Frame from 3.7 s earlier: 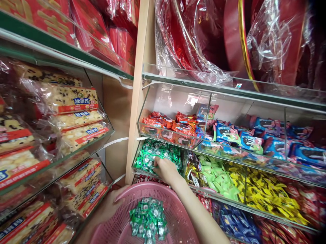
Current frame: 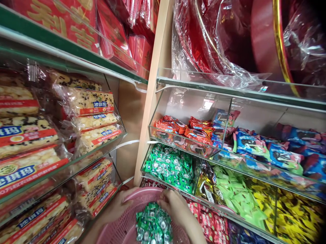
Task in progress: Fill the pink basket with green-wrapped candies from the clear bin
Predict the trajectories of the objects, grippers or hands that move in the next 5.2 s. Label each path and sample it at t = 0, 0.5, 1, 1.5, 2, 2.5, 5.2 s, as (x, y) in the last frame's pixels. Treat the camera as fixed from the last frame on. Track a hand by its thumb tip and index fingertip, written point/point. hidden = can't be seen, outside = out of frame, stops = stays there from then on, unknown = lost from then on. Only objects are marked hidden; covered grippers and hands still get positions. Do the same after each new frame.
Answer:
green-wrapped candy: hidden hidden hidden (171, 176) (150, 205) (160, 205) hidden
right hand: (160, 201)/(161, 203) (157, 184)/(161, 179) (160, 181)/(165, 182) (173, 177)/(171, 175) (159, 199)/(151, 203) (168, 201)/(161, 201) (152, 206)/(158, 217)

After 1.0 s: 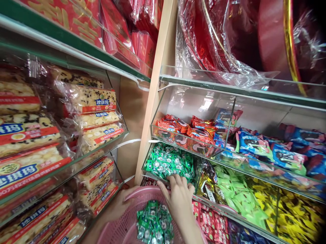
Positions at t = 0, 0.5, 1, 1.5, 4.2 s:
green-wrapped candy: hidden (173, 175) (152, 204) (161, 204) hidden
right hand: (161, 180)/(166, 181) (175, 176)/(173, 174) (160, 198)/(152, 202) (169, 199)/(162, 199) (153, 205)/(160, 215)

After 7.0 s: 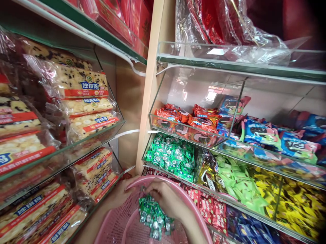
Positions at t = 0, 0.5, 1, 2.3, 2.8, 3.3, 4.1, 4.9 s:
green-wrapped candy: (144, 190) (145, 198) (145, 195) hidden hidden hidden hidden hidden
green-wrapped candy: hidden hidden hidden hidden (156, 163) (148, 192) (144, 197) hidden
right hand: (152, 190)/(143, 192) (152, 195)/(146, 195) (150, 191)/(145, 192) (153, 169)/(154, 164) (156, 168)/(156, 161) (149, 198)/(149, 198) (149, 197)/(149, 203) (170, 172)/(173, 175)

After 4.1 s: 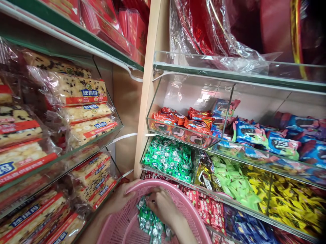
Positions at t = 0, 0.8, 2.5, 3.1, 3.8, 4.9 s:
pink plastic basket: (152, 219) (152, 218) hidden (153, 227) (153, 227) (153, 221)
green-wrapped candy: hidden (171, 172) (146, 199) hidden hidden hidden
right hand: (149, 201)/(148, 207) (168, 175)/(171, 178) (153, 198)/(147, 192) (131, 218)/(134, 209) (138, 212)/(136, 208) (152, 171)/(154, 170)

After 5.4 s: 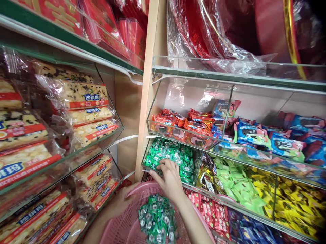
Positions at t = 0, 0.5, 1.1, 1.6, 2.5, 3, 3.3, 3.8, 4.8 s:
green-wrapped candy: (154, 167) (147, 184) (144, 203) hidden hidden hidden hidden hidden hidden
green-wrapped candy: hidden hidden hidden hidden (172, 171) (172, 171) (171, 170) (150, 185) (145, 203)
right hand: (152, 171)/(156, 169) (151, 189)/(154, 193) (152, 207)/(145, 202) (146, 204)/(142, 201) (170, 173)/(175, 181) (171, 173)/(174, 181) (170, 174)/(170, 173) (159, 188)/(153, 187) (150, 202)/(145, 203)

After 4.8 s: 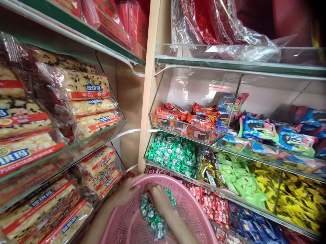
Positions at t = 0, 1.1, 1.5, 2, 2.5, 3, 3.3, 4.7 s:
pink plastic basket: (156, 216) (156, 211) (156, 212) (156, 214) (156, 211) stops
green-wrapped candy: hidden (163, 162) (164, 162) (146, 177) (147, 195) (146, 194) (146, 194) hidden
right hand: (152, 193)/(147, 194) (161, 165)/(164, 163) (162, 165)/(165, 159) (153, 181)/(149, 183) (152, 195)/(147, 194) (151, 199)/(146, 193) (152, 195)/(147, 194) (177, 171)/(180, 178)

